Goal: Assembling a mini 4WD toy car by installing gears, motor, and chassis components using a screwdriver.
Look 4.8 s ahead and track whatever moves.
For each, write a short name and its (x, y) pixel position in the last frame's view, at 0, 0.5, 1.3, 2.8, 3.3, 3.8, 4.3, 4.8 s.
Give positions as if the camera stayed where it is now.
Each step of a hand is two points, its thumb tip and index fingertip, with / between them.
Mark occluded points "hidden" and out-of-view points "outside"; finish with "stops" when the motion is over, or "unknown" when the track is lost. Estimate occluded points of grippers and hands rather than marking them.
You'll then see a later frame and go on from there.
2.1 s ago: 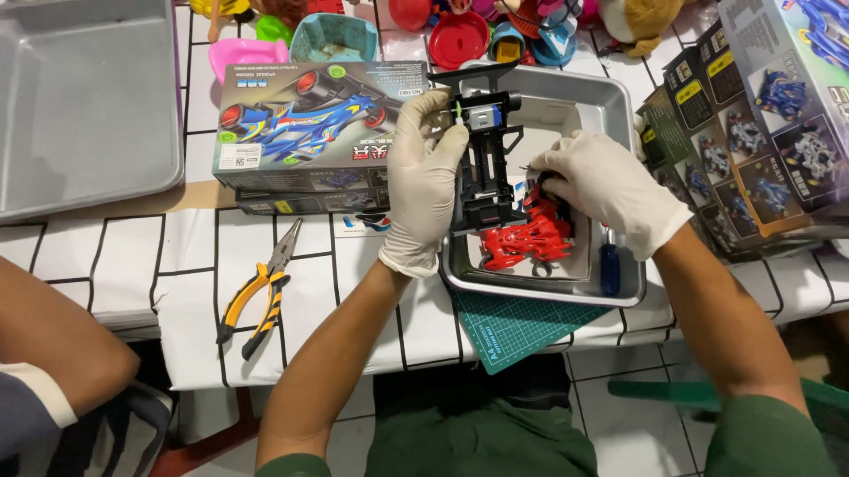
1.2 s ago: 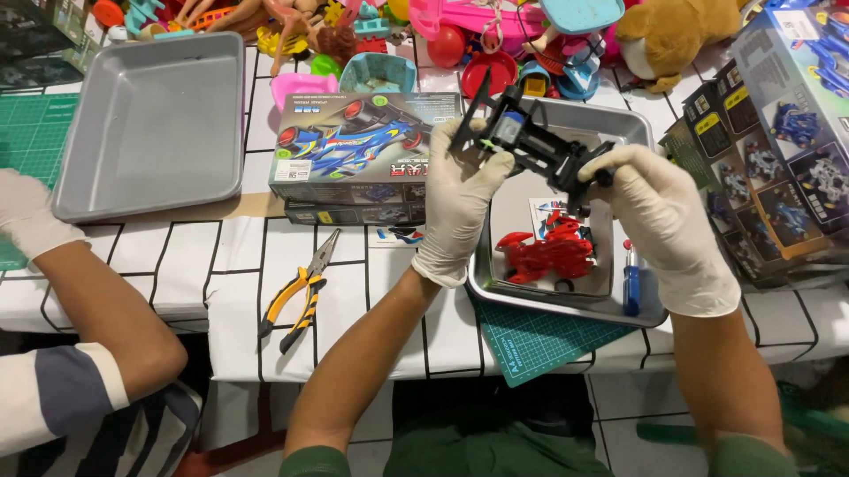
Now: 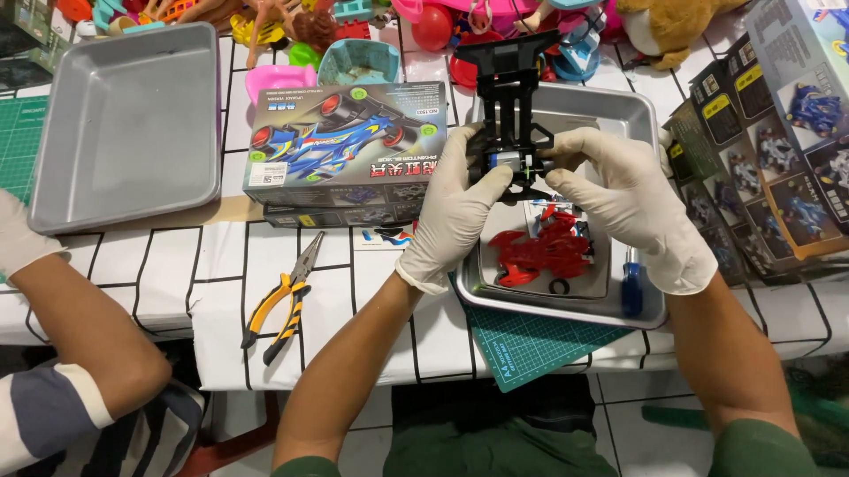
black toy car chassis: (508, 117) (511, 117) (528, 127) (528, 124) (521, 123) (521, 129) (558, 150) (552, 149)
left hand: (508, 163)/(496, 126) (511, 163)/(497, 127) (521, 168)/(509, 126) (523, 176)/(508, 138) (519, 175)/(501, 137) (518, 176)/(501, 139) (530, 180)/(542, 151) (536, 191)/(534, 143)
right hand: (547, 181)/(547, 159) (547, 178)/(543, 155) (545, 180)/(550, 142) (539, 174)/(537, 146) (538, 181)/(536, 135) (549, 175)/(570, 130) (545, 168)/(544, 148) (535, 176)/(540, 155)

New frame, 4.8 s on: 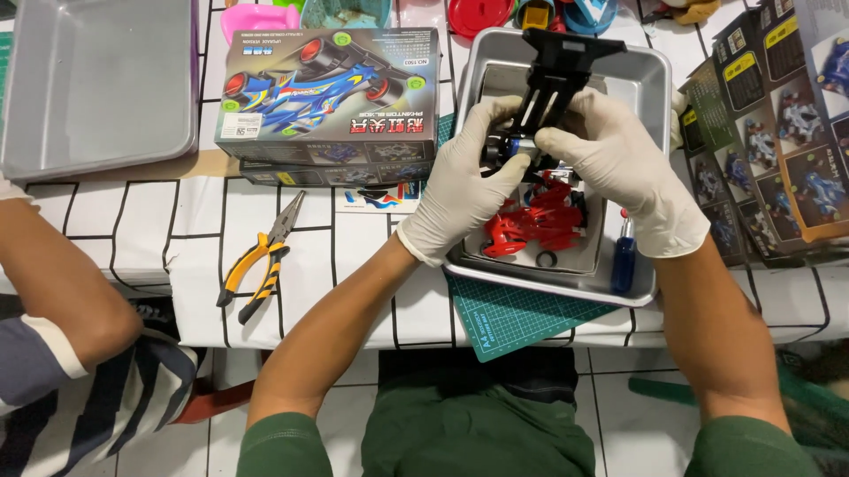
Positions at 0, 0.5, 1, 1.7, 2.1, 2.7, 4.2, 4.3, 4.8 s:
black toy car chassis: (544, 106) (534, 98) (531, 99) (500, 87) (470, 80) (460, 77) (479, 82) (477, 82) (511, 104)
red car body shell: (535, 223) (535, 223) (535, 223) (535, 223) (526, 204) (511, 152) (501, 134) stops
axle with black wheel: hidden hidden hidden (525, 119) (507, 105) (503, 98) (518, 114) (516, 112) (558, 152)
small metal contact clip: hidden hidden hidden (536, 140) (536, 140) hidden hidden hidden (542, 106)
left hand: (524, 153)/(524, 98) (517, 136)/(516, 96) (519, 141)/(513, 96) (497, 135)/(481, 112) (479, 121)/(462, 99) (472, 118)/(454, 84) (485, 124)/(478, 94) (485, 124)/(479, 96) (503, 136)/(514, 106)
right hand: (524, 136)/(531, 113) (542, 122)/(536, 112) (544, 115)/(533, 109) (569, 139)/(566, 132) (539, 228)/(534, 188) (569, 137)/(532, 105) (554, 131)/(548, 118) (552, 130)/(550, 129) (553, 103)/(555, 102)

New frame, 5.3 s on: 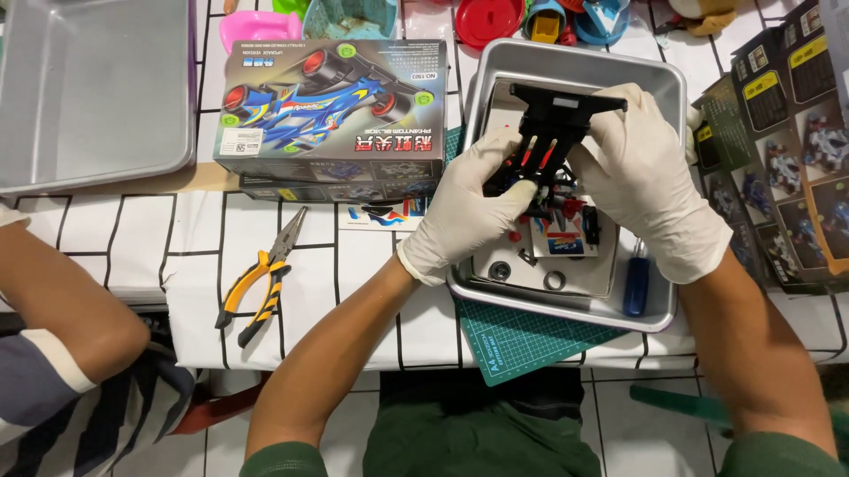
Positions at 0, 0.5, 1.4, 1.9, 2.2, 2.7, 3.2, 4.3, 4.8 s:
black toy car chassis: (547, 146) (549, 153) (549, 157) (536, 147) (521, 146) (526, 168) (527, 172) (515, 178) (516, 183)
small metal contact clip: hidden hidden hidden hidden (577, 109) (508, 127) (515, 131) (523, 144) (518, 149)
left hand: (529, 181)/(536, 143) (538, 189)/(553, 156) (534, 194)/(547, 155) (536, 187)/(538, 144) (520, 162)/(527, 130) (518, 165)/(513, 122) (519, 168)/(519, 135) (503, 143)/(509, 160) (505, 154)/(495, 171)
right hand: (572, 133)/(596, 132) (573, 131)/(580, 119) (584, 128)/(582, 133) (571, 130)/(572, 120) (583, 115)/(586, 104) (529, 128)/(522, 126) (534, 129)/(526, 131) (563, 125)/(542, 137) (532, 139)/(535, 140)

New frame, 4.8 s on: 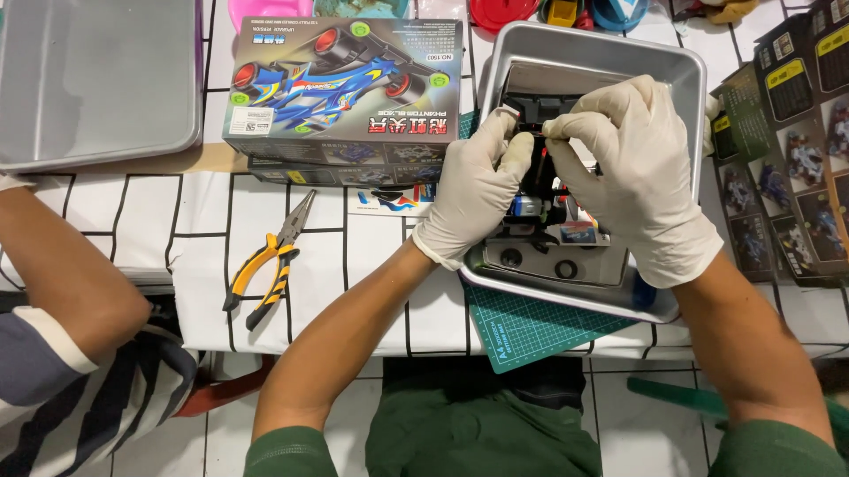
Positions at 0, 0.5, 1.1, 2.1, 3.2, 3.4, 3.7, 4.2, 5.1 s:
black toy car chassis: (535, 167) (535, 166) (537, 169) (540, 165) (532, 163) (533, 162) (532, 166) (531, 159) (528, 149)
colorful sticker sheet: (578, 223) (578, 223) (578, 223) (578, 223) (578, 223) (578, 223) (578, 223) (578, 223) (574, 146)
axle with black wheel: hidden hidden hidden hidden hidden hidden hidden (574, 114) (606, 99)
left hand: (525, 137)/(513, 154) (527, 133)/(518, 153) (534, 135)/(527, 148) (535, 134)/(521, 149) (518, 132)/(522, 124) (519, 132)/(524, 128) (520, 131)/(525, 128) (518, 130)/(524, 127) (515, 119)/(512, 125)
right hand: (553, 122)/(557, 121) (552, 129)/(554, 125) (553, 125)/(556, 123) (555, 128)/(568, 115) (589, 159)/(592, 148) (589, 144)/(600, 141) (571, 173)/(573, 166) (583, 179)/(586, 166) (586, 185)/(580, 169)

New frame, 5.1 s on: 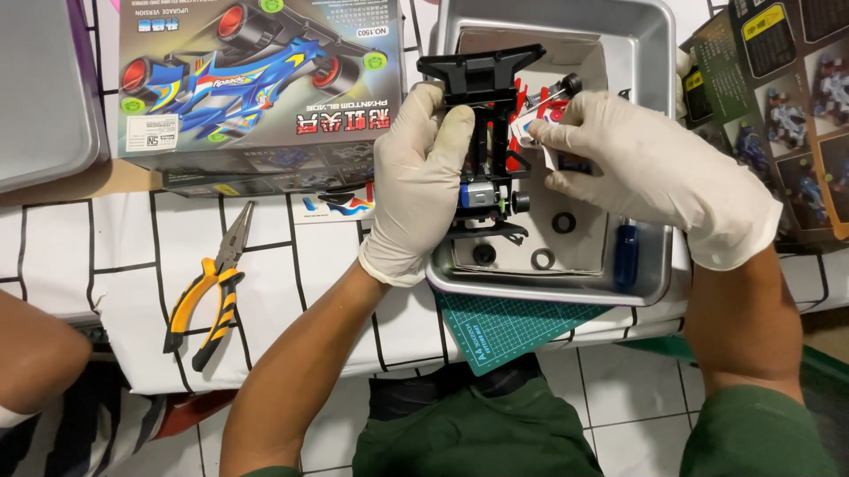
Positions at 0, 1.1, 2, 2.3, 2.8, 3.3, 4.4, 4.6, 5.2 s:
black toy car chassis: (483, 146) (487, 152) (483, 137) (481, 139) (484, 144) (483, 147) (481, 151) (486, 155) (440, 207)
colorful sticker sheet: (536, 130) (548, 110) (546, 128) stops
axle with black wheel: (520, 201) (518, 205) (522, 194) (519, 196) (517, 199) (515, 203) (513, 204) (515, 211) (485, 265)
left hand: (465, 112)/(462, 118) (471, 116)/(469, 128) (462, 111)/(450, 133) (465, 116)/(463, 124) (466, 115)/(462, 125) (467, 114)/(465, 120) (468, 115)/(466, 118) (475, 118)/(469, 115) (421, 170)/(425, 175)
right hand: (553, 173)/(545, 155) (559, 141)/(559, 132) (554, 220)/(549, 226) (544, 159)/(552, 156) (557, 122)/(528, 100) (574, 125)/(567, 100) (593, 85)/(590, 42) (596, 87)/(594, 32) (603, 89)/(602, 76)

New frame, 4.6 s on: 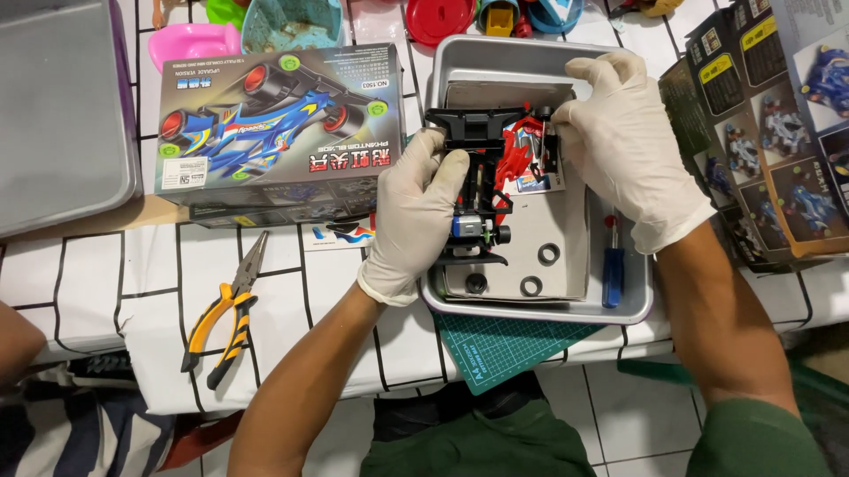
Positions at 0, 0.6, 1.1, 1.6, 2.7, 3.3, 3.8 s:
black toy car chassis: (474, 186) (433, 232) (439, 235) (441, 237) (443, 238) (504, 188) (496, 187)
axle with black wheel: (501, 235) (476, 284) (476, 282) (475, 282) (476, 286) (531, 237) (522, 230)
left hand: (462, 154)/(458, 152) (416, 200)/(420, 204) (422, 207)/(418, 222) (426, 209)/(419, 226) (427, 209)/(432, 210) (500, 153)/(490, 167) (484, 154)/(478, 171)
right hand: (570, 125)/(567, 79) (579, 127)/(576, 116) (564, 128)/(558, 113) (552, 124)/(549, 108) (543, 120)/(541, 135) (542, 123)/(532, 113) (515, 141)/(507, 139)

